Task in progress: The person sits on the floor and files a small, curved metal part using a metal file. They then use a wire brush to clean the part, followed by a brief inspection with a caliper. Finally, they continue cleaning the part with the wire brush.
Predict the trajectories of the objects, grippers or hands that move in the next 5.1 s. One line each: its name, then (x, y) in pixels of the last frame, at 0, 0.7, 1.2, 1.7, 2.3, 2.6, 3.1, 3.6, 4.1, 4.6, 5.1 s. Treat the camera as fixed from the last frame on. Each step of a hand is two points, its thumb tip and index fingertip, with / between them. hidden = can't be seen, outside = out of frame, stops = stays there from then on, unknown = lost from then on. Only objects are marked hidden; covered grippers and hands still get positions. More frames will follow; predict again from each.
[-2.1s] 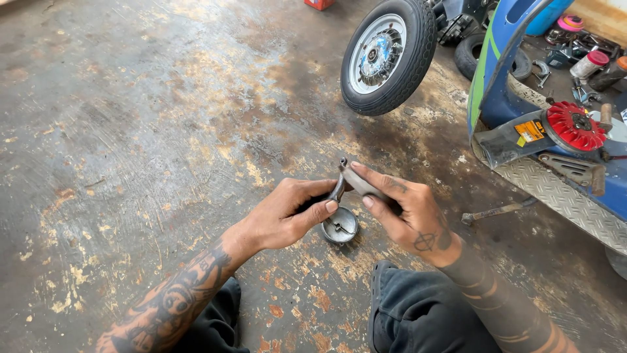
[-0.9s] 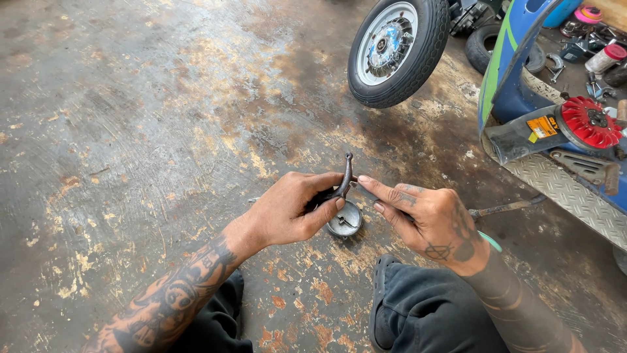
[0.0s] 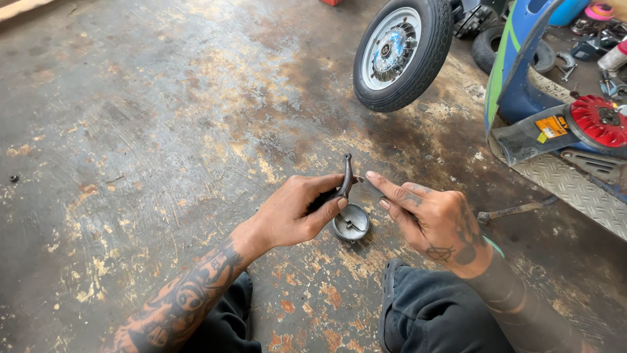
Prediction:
small curved metal lever: (346, 183) (349, 199) (351, 199) (349, 199) (349, 198) (345, 198) (342, 186) (341, 188) (344, 194) stops
knife with mint-green handle: (380, 195) (380, 192) (379, 195) (375, 198) (373, 198) (390, 190) (378, 195) (382, 214) (386, 225) (387, 230) (389, 233)
left hand: (339, 200)/(352, 186) (344, 216)/(356, 204) (345, 219)/(360, 209) (342, 217)/(356, 210) (344, 216)/(357, 206) (342, 214)/(354, 206) (347, 204)/(343, 200) (352, 209)/(354, 198) (356, 217)/(352, 212) (355, 222)/(345, 214) (357, 222)/(340, 214)
right hand: (384, 200)/(366, 176) (382, 201)/(364, 172) (380, 200)/(362, 171) (379, 204)/(360, 175) (380, 205)/(360, 177) (388, 199)/(376, 170) (382, 208)/(366, 182) (376, 218)/(360, 187) (382, 227)/(361, 204) (385, 235)/(364, 204) (386, 237)/(364, 206)

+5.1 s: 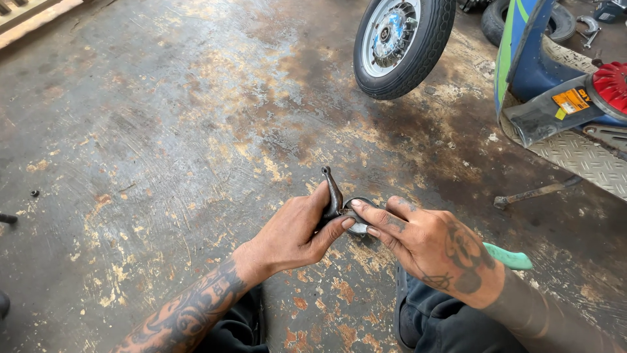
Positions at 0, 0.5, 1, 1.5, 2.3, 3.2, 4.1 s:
knife with mint-green handle: (382, 228) (384, 224) (387, 223) (390, 216) (387, 218) (390, 218) (384, 199)
right hand: (380, 233)/(355, 204) (382, 232)/(355, 200) (384, 227)/(356, 196) (386, 225)/(356, 194) (384, 230)/(353, 198) (381, 231)/(355, 197) (377, 212)/(369, 190)

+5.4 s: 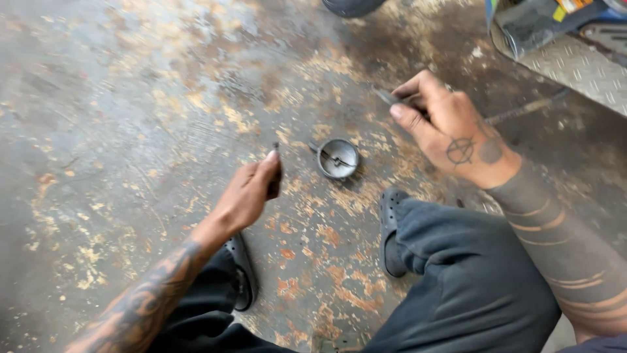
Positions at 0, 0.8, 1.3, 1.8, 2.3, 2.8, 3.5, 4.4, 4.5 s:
small curved metal lever: (276, 171) (305, 218) (380, 187) (387, 189) (404, 189) (412, 184) (323, 143) (229, 177) (230, 174)
knife with mint-green handle: (404, 103) (485, 136) (514, 148) (423, 205) (416, 191) stops
wooden wire brush: hidden (452, 222) (452, 222) (452, 222) (452, 222) (452, 239) (527, 85) (256, 152) (256, 158)
left hand: (271, 155)/(267, 190) (307, 229)/(306, 231) (373, 174)/(379, 198) (387, 200)/(385, 196) (405, 199)/(412, 191) (412, 193)/(420, 186) (319, 163)/(311, 163) (226, 182)/(234, 174) (230, 183)/(234, 180)

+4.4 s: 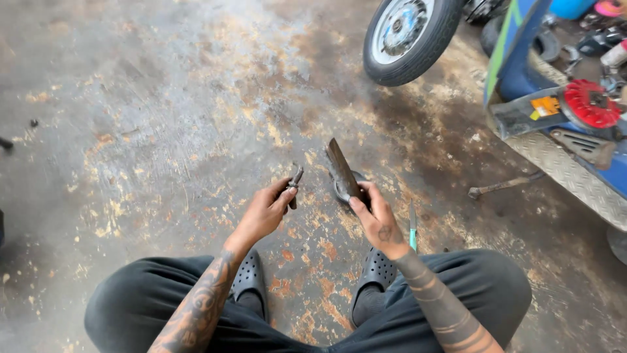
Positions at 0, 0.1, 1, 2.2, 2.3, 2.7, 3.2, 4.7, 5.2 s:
small curved metal lever: (295, 182) (294, 179) (293, 179) (285, 178) (287, 188) (295, 189) (314, 199) (267, 165) (282, 173)
wooden wire brush: (345, 175) (338, 179) (367, 149) (333, 167) (313, 193) (322, 194) (336, 159) (331, 191) (321, 194)
left hand: (292, 188)/(298, 181) (293, 188)/(293, 185) (292, 190)/(292, 191) (287, 191)/(289, 192) (290, 192)/(291, 191) (297, 195)/(295, 196) (308, 209)/(308, 208) (265, 181)/(265, 182) (281, 189)/(280, 188)
right hand: (352, 193)/(349, 185) (347, 204)/(348, 191) (367, 177)/(371, 151) (337, 197)/(336, 170) (330, 212)/(329, 185) (338, 214)/(336, 185) (341, 182)/(341, 157) (340, 212)/(342, 183) (334, 213)/(333, 189)

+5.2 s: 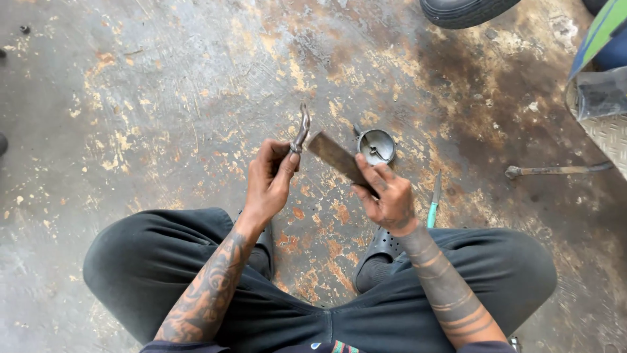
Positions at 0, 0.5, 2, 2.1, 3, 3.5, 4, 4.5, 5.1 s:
small curved metal lever: (300, 137) (273, 128) (319, 161) (346, 155) (324, 171) (345, 176) (355, 187) (337, 176) (349, 191)
wooden wire brush: (343, 163) (357, 161) (359, 182) (343, 178) (376, 146) (375, 150) (386, 135) (375, 170) (384, 174)
left hand: (297, 155)/(297, 154) (275, 148)/(275, 146) (317, 176)/(314, 170) (325, 180)/(325, 172) (315, 183)/(316, 179) (329, 191)/(331, 179) (336, 201)/(339, 189) (327, 184)/(332, 184) (341, 197)/(341, 200)
right hand: (354, 185)/(356, 157) (363, 180)/(365, 154) (368, 203)/(371, 170) (356, 200)/(358, 173) (382, 177)/(382, 141) (385, 182)/(383, 148) (397, 167)/(387, 145) (393, 165)/(378, 171) (391, 155)/(384, 179)

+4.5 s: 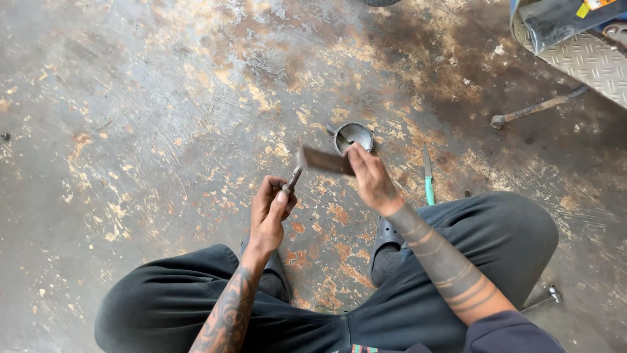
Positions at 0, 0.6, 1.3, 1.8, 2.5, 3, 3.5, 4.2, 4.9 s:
small curved metal lever: (292, 182) (309, 192) (303, 203) (300, 208) (312, 202) (310, 199) (305, 200) (313, 179) (303, 199)
wooden wire brush: (335, 163) (347, 163) (337, 183) (342, 185) (345, 167) (345, 162) (344, 169) (333, 188) (335, 173)
left hand: (283, 194)/(291, 191) (303, 201)/(306, 203) (310, 210)/(306, 205) (314, 213)/(308, 208) (311, 212)/(307, 207) (307, 211)/(304, 207) (308, 208)/(304, 205) (299, 204)/(305, 205) (302, 202)/(302, 204)
right hand: (349, 152)/(339, 162) (346, 143)/(349, 168) (343, 152)/(357, 174) (348, 152)/(354, 171) (347, 148)/(354, 166) (349, 144)/(353, 169) (349, 149)/(350, 171) (342, 159)/(352, 176) (342, 152)/(351, 166)

